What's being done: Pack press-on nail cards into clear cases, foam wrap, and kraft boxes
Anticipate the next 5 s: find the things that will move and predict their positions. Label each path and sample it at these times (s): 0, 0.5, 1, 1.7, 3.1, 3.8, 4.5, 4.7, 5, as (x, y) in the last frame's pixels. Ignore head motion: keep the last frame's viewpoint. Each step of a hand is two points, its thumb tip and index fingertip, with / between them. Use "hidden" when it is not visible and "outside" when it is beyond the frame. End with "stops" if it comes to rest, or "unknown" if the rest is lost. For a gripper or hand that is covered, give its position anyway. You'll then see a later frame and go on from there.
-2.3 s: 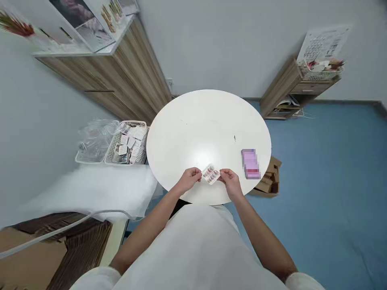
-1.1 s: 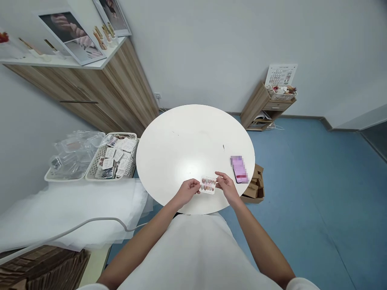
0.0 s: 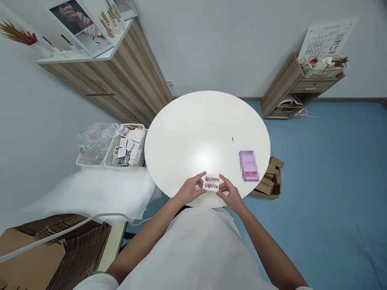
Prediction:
white press-on nail card: (212, 183) (187, 176) (156, 161) (157, 163) (154, 153) stops
left hand: (206, 191)/(207, 173) (182, 183)/(183, 168) (151, 167)/(151, 156) (153, 170)/(153, 161) (151, 163)/(148, 155) (150, 176)/(150, 169) (127, 209)/(128, 203) (108, 219)/(109, 213) (93, 218)/(95, 211)
right hand: (218, 193)/(219, 175) (194, 183)/(196, 169) (161, 166)/(161, 155) (158, 172)/(166, 160) (149, 165)/(160, 153) (156, 180)/(164, 168) (146, 193)/(149, 189) (127, 197)/(132, 193) (95, 214)/(103, 207)

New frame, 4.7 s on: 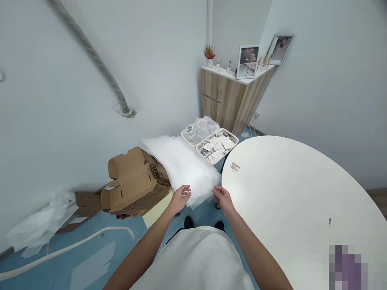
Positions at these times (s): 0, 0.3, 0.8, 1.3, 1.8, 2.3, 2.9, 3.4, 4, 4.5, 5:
clear hinged plastic case: hidden hidden hidden (214, 130) (213, 132) (204, 153) (211, 214) (262, 255) (309, 265) (298, 251) (284, 239)
left hand: (191, 194)/(190, 188) (184, 183)/(184, 179) (200, 157)/(200, 154) (213, 138)/(211, 130) (213, 138)/(209, 130) (198, 150)/(199, 150) (202, 209)/(204, 210) (251, 246)/(248, 243) (304, 278)/(300, 262) (297, 247)/(294, 243) (284, 233)/(283, 235)
right hand: (215, 190)/(214, 188) (192, 184)/(193, 181) (213, 151)/(215, 151) (216, 136)/(220, 133) (217, 134)/(219, 133) (211, 153)/(215, 152) (220, 226)/(228, 215) (273, 270)/(279, 256) (320, 275)/(318, 264) (312, 265)/(312, 254) (302, 247)/(301, 241)

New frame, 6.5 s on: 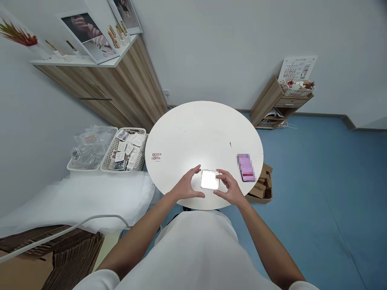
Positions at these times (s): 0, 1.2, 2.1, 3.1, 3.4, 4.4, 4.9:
clear hinged plastic case: (210, 180) (210, 180) (207, 185) (208, 187) (206, 184) (203, 178) (202, 174)
left hand: (205, 197)/(201, 166) (209, 194)/(207, 169) (200, 187)/(200, 183) (201, 191)/(201, 187) (201, 187)/(200, 184) (198, 185)/(193, 177) (198, 185)/(194, 176)
right hand: (216, 193)/(216, 178) (216, 193)/(217, 180) (218, 179)/(215, 174) (220, 175)/(214, 176) (217, 184)/(215, 179) (211, 186)/(213, 174) (208, 183)/(208, 171)

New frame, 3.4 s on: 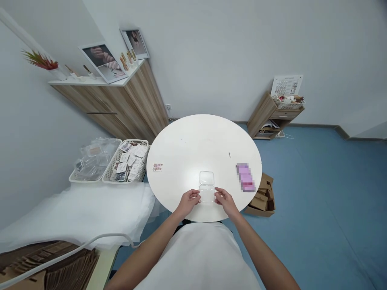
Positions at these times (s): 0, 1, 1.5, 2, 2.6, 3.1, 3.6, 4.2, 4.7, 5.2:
white press-on nail card: (158, 167) (158, 167) (158, 167) (158, 167) (158, 167) (158, 167) (158, 167) (159, 168) (159, 171) (171, 178)
clear hinged plastic case: (207, 193) (204, 188) (202, 184) stops
left hand: (202, 196)/(201, 194) (199, 196)/(194, 188) (199, 195)/(195, 186) (198, 197)/(195, 186) (179, 200)/(181, 194) (160, 192)/(161, 187) (152, 177)/(150, 166) (154, 174)/(155, 164) (154, 176)/(156, 165) (165, 185)/(166, 171)
right hand: (217, 193)/(215, 189) (212, 196)/(213, 184) (209, 193)/(209, 181) (206, 192)/(209, 181) (202, 192)/(213, 186) (169, 185)/(172, 180) (164, 175)/(165, 166) (163, 173)/(165, 163) (163, 176)/(165, 164) (175, 185)/(177, 171)

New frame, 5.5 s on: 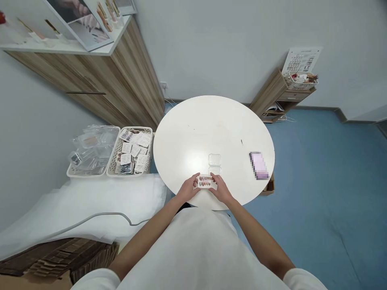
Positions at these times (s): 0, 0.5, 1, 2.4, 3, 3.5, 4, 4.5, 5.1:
white press-on nail card: (205, 181) (216, 176) (214, 173) (222, 178) (235, 182) stops
clear hinged plastic case: (215, 172) (215, 172) (214, 173) (222, 178) (235, 182) (234, 181) stops
left hand: (199, 189)/(200, 174) (212, 184)/(212, 171) (211, 180)/(211, 168) (218, 178)/(216, 174) (228, 180)/(227, 176) (228, 178)/(227, 174) (226, 175)/(225, 172) (230, 182)/(226, 180) (231, 184)/(227, 181)
right hand: (210, 189)/(210, 173) (220, 184)/(220, 170) (220, 180)/(218, 168) (231, 182)/(228, 171) (244, 170)/(239, 165) (246, 171)/(240, 164) (246, 173)/(238, 169) (243, 178)/(240, 168) (244, 181)/(239, 177)

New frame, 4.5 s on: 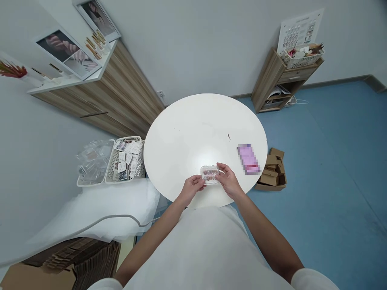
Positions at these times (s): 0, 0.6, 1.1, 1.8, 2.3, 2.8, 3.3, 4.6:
white press-on nail card: (210, 176) (210, 178) (210, 179) (209, 181) (197, 178) (177, 177) hidden hidden
clear hinged plastic case: (210, 175) (210, 176) (208, 175) (209, 180) (196, 177) (175, 176) (151, 165) (150, 161)
left hand: (203, 181)/(204, 179) (204, 182)/(204, 180) (203, 183)/(200, 177) (202, 187)/(202, 179) (195, 190)/(190, 175) (173, 182)/(170, 176) (153, 171)/(151, 165) (153, 185)/(153, 179)
right hand: (216, 176)/(217, 165) (218, 179)/(217, 175) (217, 181)/(218, 172) (214, 191)/(212, 177) (203, 187)/(201, 174) (181, 185)/(179, 172) (153, 174)/(158, 163) (161, 187)/(166, 176)

